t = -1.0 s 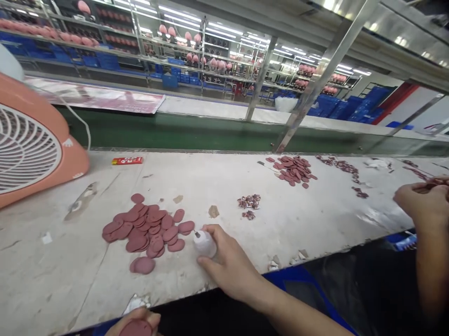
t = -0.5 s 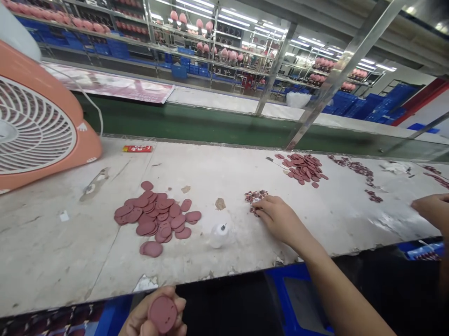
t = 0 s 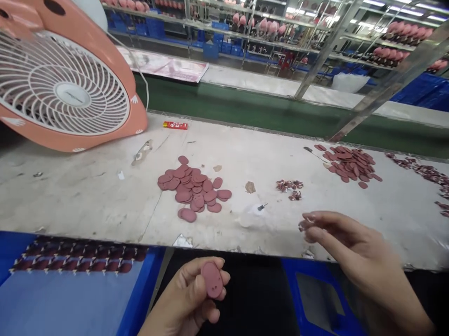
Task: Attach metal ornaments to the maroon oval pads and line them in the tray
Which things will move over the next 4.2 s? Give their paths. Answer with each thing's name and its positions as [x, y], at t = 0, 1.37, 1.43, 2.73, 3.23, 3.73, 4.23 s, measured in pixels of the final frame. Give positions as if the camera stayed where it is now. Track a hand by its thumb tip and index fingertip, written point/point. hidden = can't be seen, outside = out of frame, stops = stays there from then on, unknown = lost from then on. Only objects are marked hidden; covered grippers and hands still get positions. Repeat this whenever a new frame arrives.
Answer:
maroon oval pad: [212, 279] [218, 291] [218, 291] hidden hidden [203, 288] [202, 304]
small dark red and white ornament: [306, 225] [228, 289] [227, 288] hidden hidden [210, 286] [206, 300]
left hand: [209, 272]/[220, 264] [220, 278]/[228, 295] [220, 278]/[227, 293] unknown
right hand: [307, 227]/[304, 221] [235, 301]/[222, 303] [235, 300]/[223, 302] unknown

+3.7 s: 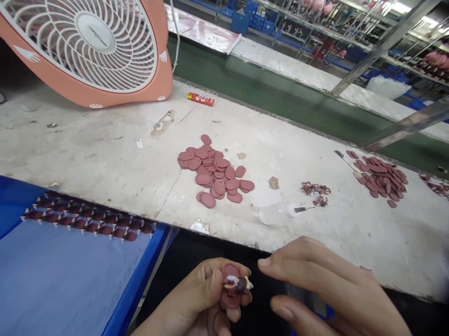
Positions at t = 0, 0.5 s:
maroon oval pad: [231, 285] [234, 304]
small dark red and white ornament: [239, 284] [241, 303]
left hand: [226, 271]/[240, 276] [229, 293]/[240, 298]

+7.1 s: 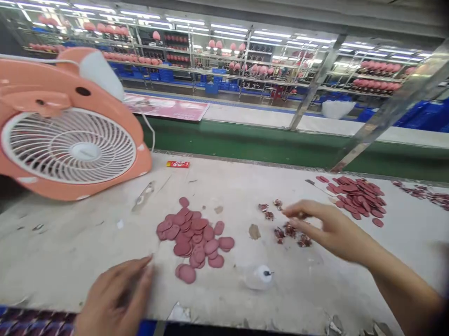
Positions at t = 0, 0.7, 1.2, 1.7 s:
maroon oval pad: hidden [213, 330] outside outside
left hand: [153, 279]/[155, 265] [191, 327]/[206, 326] unknown
right hand: [287, 227]/[280, 222] outside/[281, 325] outside outside

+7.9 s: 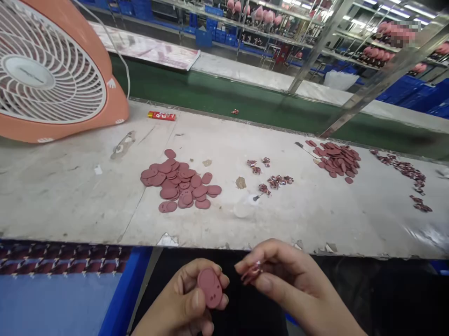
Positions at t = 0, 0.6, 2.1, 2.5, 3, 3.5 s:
maroon oval pad: [209, 287] [209, 300] [200, 295] [197, 291] [194, 290] [186, 296]
small dark red and white ornament: [252, 273] [221, 292] [205, 297] [202, 293] [199, 290] [190, 297]
left hand: [209, 292]/[219, 274] [208, 303]/[214, 299] [200, 291]/[207, 294] [196, 286]/[203, 287] [193, 285]/[199, 288] [181, 294]/[194, 290]
right hand: [255, 278]/[250, 268] [224, 304]/[214, 297] [213, 303]/[204, 309] [211, 299]/[202, 306] [208, 299]/[200, 304] [196, 316]/[181, 300]

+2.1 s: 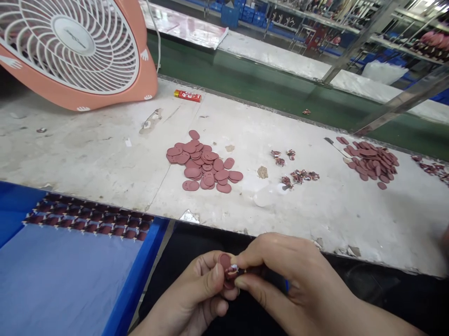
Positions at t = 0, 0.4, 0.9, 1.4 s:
maroon oval pad: [226, 269] [222, 265] [219, 263] [213, 266]
small dark red and white ornament: [234, 271] [230, 267] [227, 264] [219, 268]
left hand: [228, 264]/[231, 269] [223, 259]/[226, 263] [219, 258]/[223, 263] [209, 264]/[219, 264]
right hand: [241, 277]/[234, 281] [238, 274]/[231, 278] [235, 273]/[229, 276] [225, 286]/[214, 268]

